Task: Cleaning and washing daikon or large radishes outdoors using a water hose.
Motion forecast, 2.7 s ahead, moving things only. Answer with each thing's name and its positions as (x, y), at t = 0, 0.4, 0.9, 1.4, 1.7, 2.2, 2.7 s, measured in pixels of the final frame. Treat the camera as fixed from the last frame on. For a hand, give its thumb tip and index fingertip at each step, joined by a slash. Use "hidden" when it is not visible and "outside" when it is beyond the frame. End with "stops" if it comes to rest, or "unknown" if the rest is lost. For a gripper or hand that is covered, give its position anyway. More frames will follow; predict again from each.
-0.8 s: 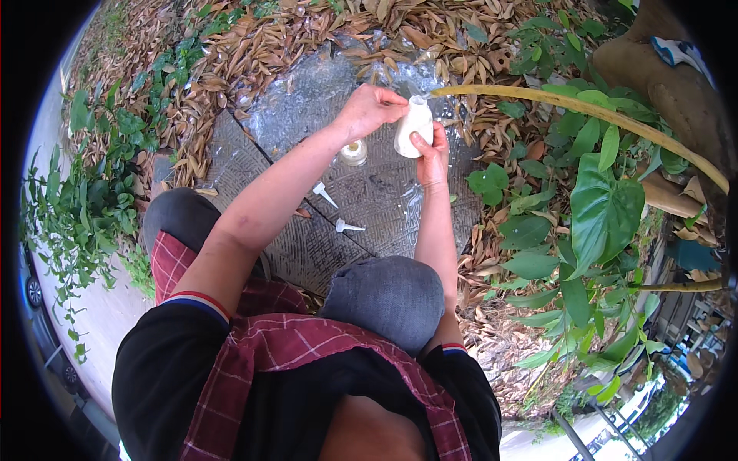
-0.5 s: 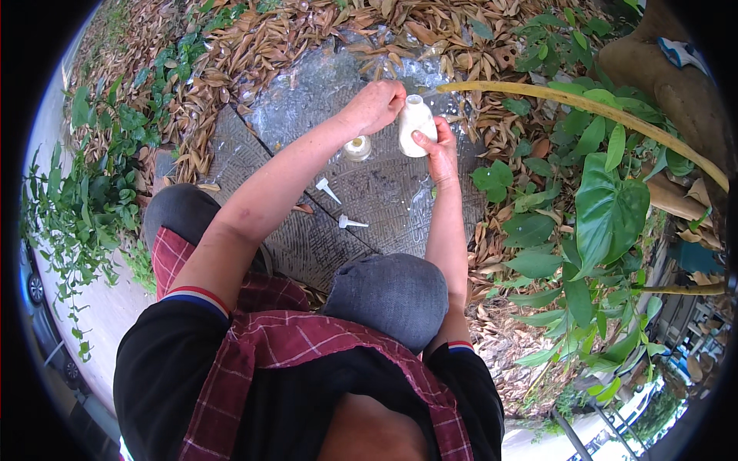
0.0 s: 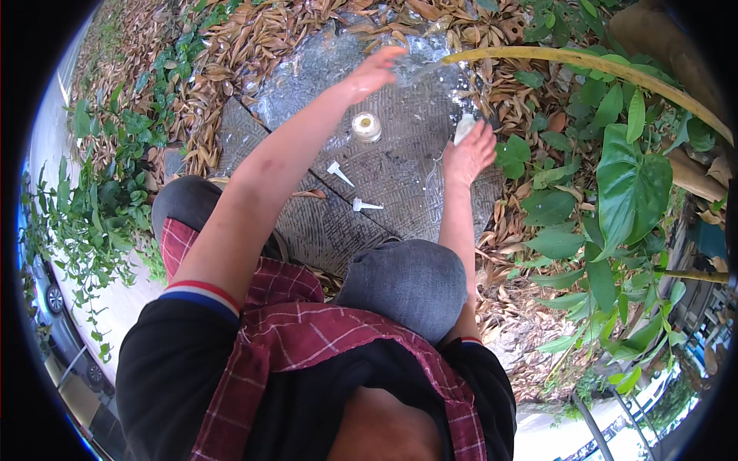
off-white plastic bottle: (366, 127) (379, 99) (436, 68) (436, 64) (427, 69) (409, 70) (409, 71)
left hand: (389, 78)/(400, 58) (383, 113)/(382, 84) (433, 73)/(437, 58) (433, 65)/(442, 50) (417, 62)/(433, 49) (400, 63)/(416, 54) (401, 70)/(414, 55)
right hand: (440, 140)/(468, 118) (371, 115)/(390, 88) (417, 82)/(449, 72) (415, 73)/(452, 67) (408, 75)/(445, 70) (397, 78)/(431, 71) (396, 81)/(430, 72)

